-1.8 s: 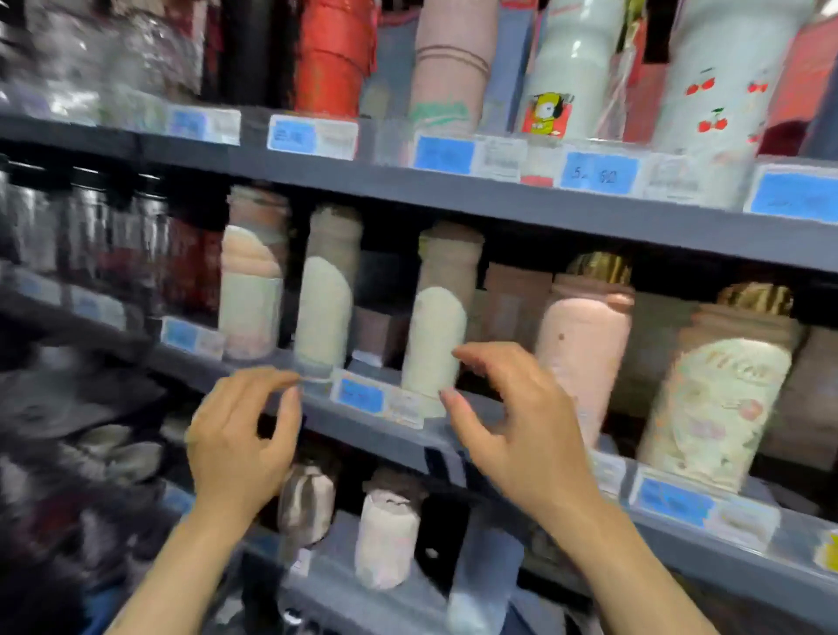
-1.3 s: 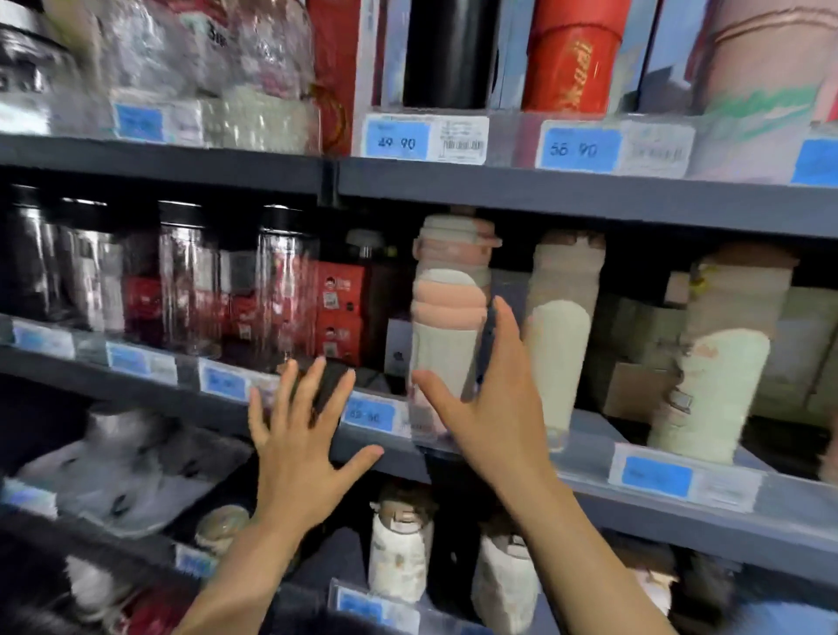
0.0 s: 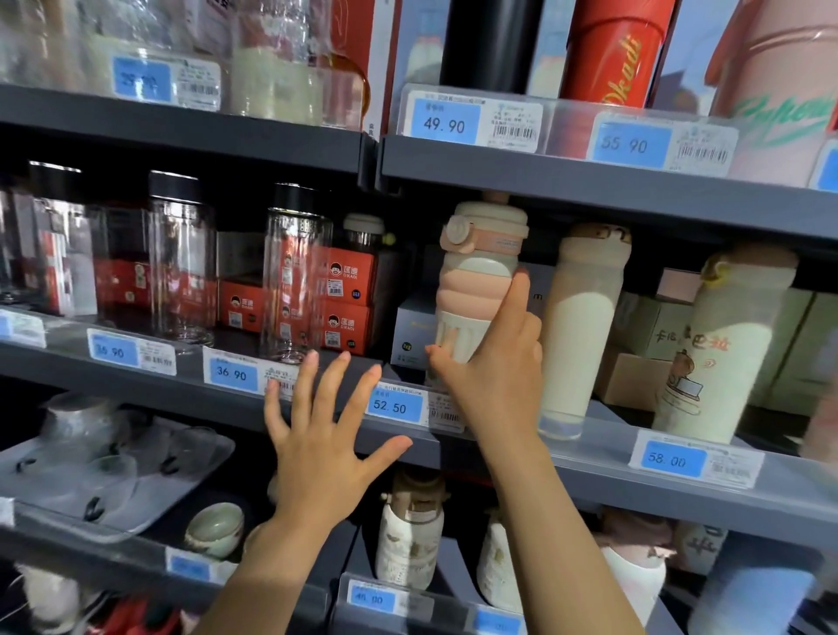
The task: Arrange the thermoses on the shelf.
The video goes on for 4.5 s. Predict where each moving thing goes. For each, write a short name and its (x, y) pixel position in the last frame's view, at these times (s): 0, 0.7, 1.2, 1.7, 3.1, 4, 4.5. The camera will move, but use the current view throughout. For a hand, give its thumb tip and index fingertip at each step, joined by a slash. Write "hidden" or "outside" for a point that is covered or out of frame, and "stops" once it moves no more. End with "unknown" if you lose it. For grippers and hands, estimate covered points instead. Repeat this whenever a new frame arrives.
cream capybara thermos: (579, 330) (579, 330) (579, 330) (579, 333) (605, 336) stops
left hand: (405, 423)/(371, 367) (405, 426)/(374, 366) (405, 428)/(372, 369) (472, 425)/(456, 371) (472, 423)/(456, 371) (626, 454)/(617, 396) (606, 449)/(602, 399)
right hand: (429, 347)/(519, 270) (434, 358)/(514, 274) (563, 351)/(642, 298) (551, 347)/(618, 290) (570, 374)/(644, 299) (674, 374)/(785, 317) (718, 398)/(756, 341)

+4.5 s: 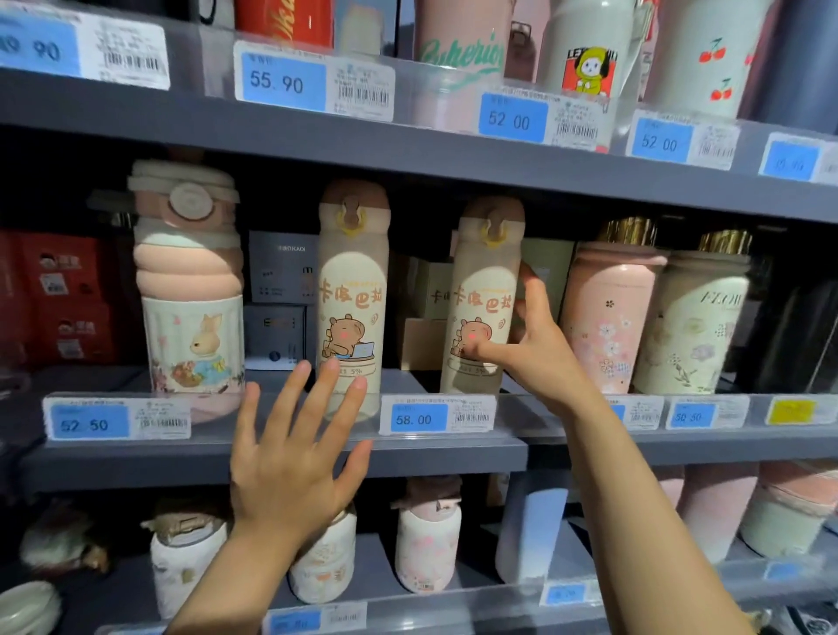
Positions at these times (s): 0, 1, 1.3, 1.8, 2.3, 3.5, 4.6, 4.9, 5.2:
left hand: (359, 422)/(351, 371) (463, 439)/(461, 388) (567, 417)/(547, 378) (558, 417)/(540, 378) (555, 419)/(540, 378) (760, 413)/(738, 373) (750, 414)/(728, 377) stops
right hand: (465, 350)/(497, 291) (584, 327)/(690, 286) (574, 335)/(635, 280) (601, 345)/(600, 297) (623, 347)/(649, 284) (774, 342)/outside (794, 362)/(797, 325) (781, 355)/(816, 296) (783, 359)/(792, 303)

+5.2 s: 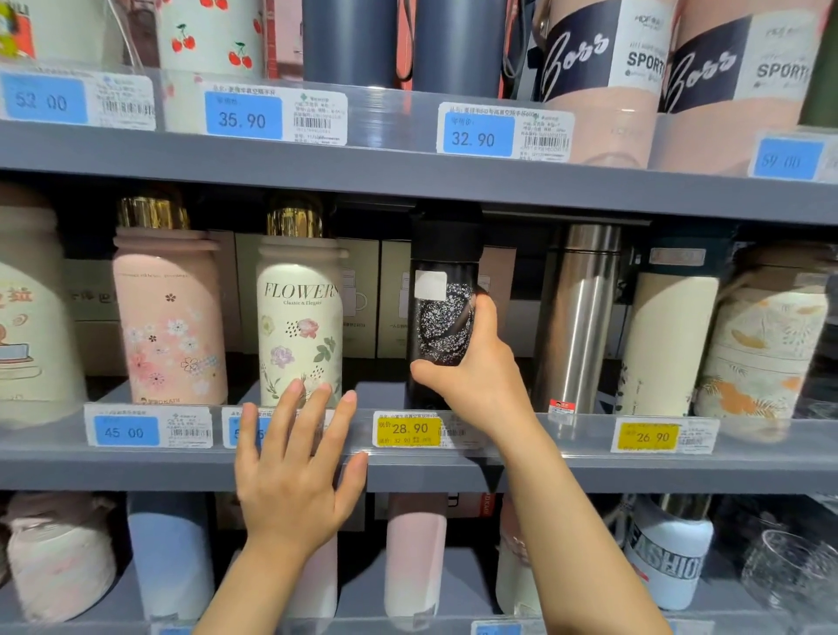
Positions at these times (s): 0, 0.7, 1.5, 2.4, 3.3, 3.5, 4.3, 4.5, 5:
cream flower thermos with dark green lid: (668, 327) (668, 327) (668, 327) (668, 327) (668, 327) (664, 325) (660, 323) stops
left hand: (354, 432)/(342, 386) (452, 437)/(447, 386) (453, 438)/(447, 388) (454, 439)/(446, 391) (541, 454)/(533, 398) (538, 449)/(524, 401) stops
right hand: (412, 364)/(459, 297) (522, 354)/(616, 285) (521, 364)/(623, 285) (539, 366)/(600, 289) (624, 343)/(739, 275) (643, 351)/(716, 285) (639, 368)/(704, 298) (624, 359)/(688, 310) (632, 371)/(692, 306)

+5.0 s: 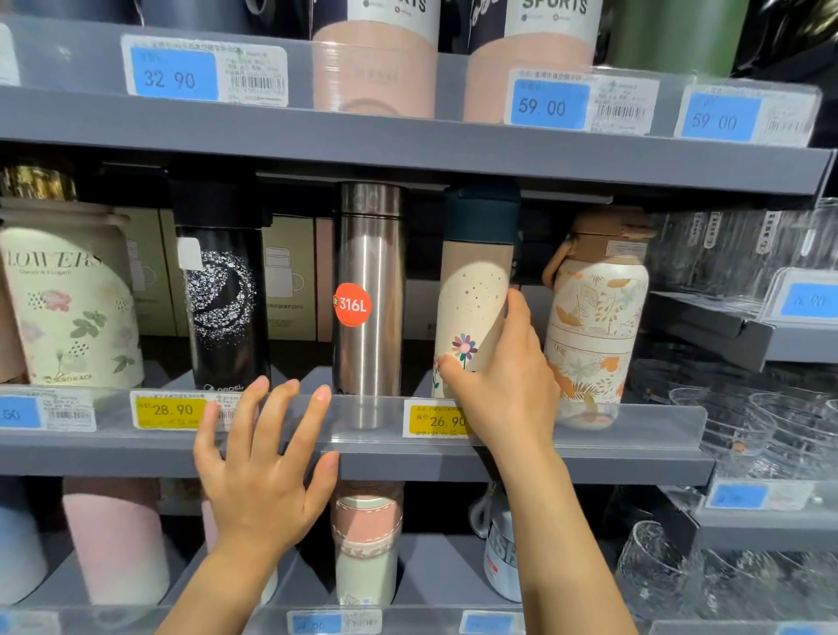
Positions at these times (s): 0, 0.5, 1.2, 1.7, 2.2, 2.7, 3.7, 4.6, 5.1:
left hand: (326, 429)/(315, 380) (325, 431)/(312, 379) (323, 431)/(310, 379) (323, 430)/(311, 379) (323, 431)/(309, 382) (321, 430)/(309, 379) outside outside outside
right hand: (443, 351)/(511, 280) (572, 347)/(655, 288) (563, 342)/(671, 285) (558, 340)/(683, 291) (541, 347)/(674, 299) (546, 351)/(665, 303) outside outside outside

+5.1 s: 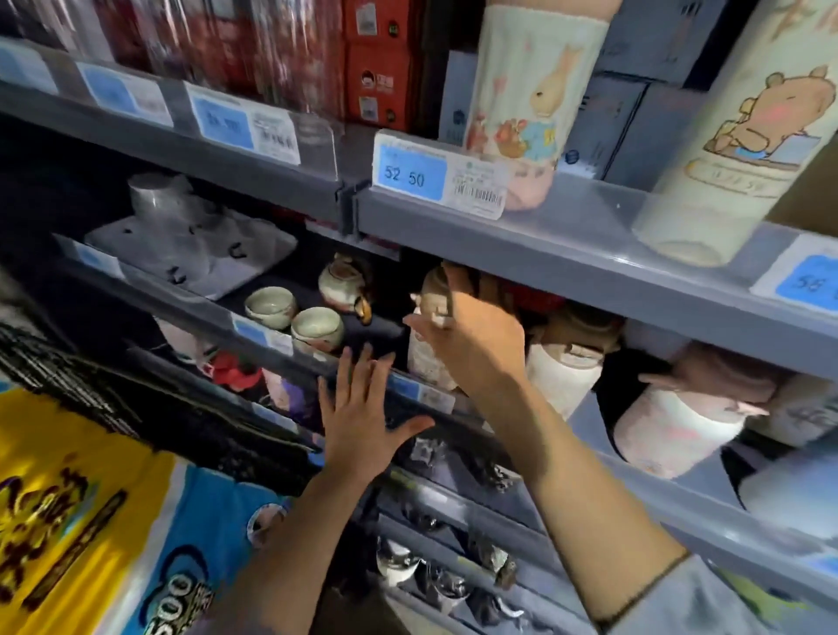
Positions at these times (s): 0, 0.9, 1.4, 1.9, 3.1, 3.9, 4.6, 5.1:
small cream thermos with brown lid and handle: (568, 360) (568, 360) (568, 360) (568, 360) (552, 366) (554, 366) (560, 369) (561, 371)
left hand: (430, 407)/(386, 359) (411, 411)/(389, 358) (410, 421)/(389, 360) (408, 424)/(389, 361) (410, 410)/(386, 364) (428, 441)/(430, 387) (436, 436)/(432, 384) (430, 444)/(430, 386)
right hand: (411, 308)/(441, 308) (422, 305)/(458, 326) (461, 348)/(449, 291) (427, 312)/(466, 316) (531, 348)/(593, 356) (532, 330)/(583, 340) (546, 340)/(583, 358) (564, 365)/(581, 341)

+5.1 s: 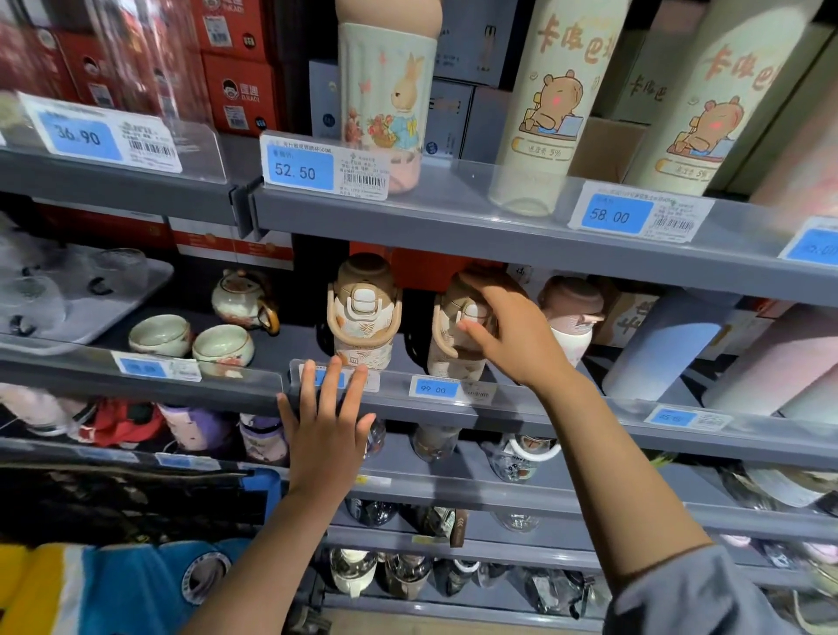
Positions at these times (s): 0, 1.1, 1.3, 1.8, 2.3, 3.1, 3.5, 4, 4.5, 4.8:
small pink thermos with handle: (571, 321) (562, 339) (562, 339) (554, 337) (557, 336) stops
blue gradient thermos: (665, 347) (665, 347) (665, 347) (665, 347) (665, 347) (665, 347) (648, 344) (652, 343) stops
left hand: (365, 426)/(353, 371) (477, 429)/(485, 381) (480, 431)/(484, 383) (472, 442)/(486, 384) (472, 435)/(488, 381) (513, 446)/(527, 389) (568, 464)/(609, 402) (576, 449)/(596, 393) stops
right hand: (462, 318)/(471, 296) (582, 312)/(607, 334) (551, 308)/(599, 338) (571, 323)/(583, 335) (564, 330)/(596, 333) (701, 364)/(729, 350) (644, 344)/(714, 324) (648, 364)/(694, 332) (665, 368)/(691, 353) (653, 356)/(701, 346)

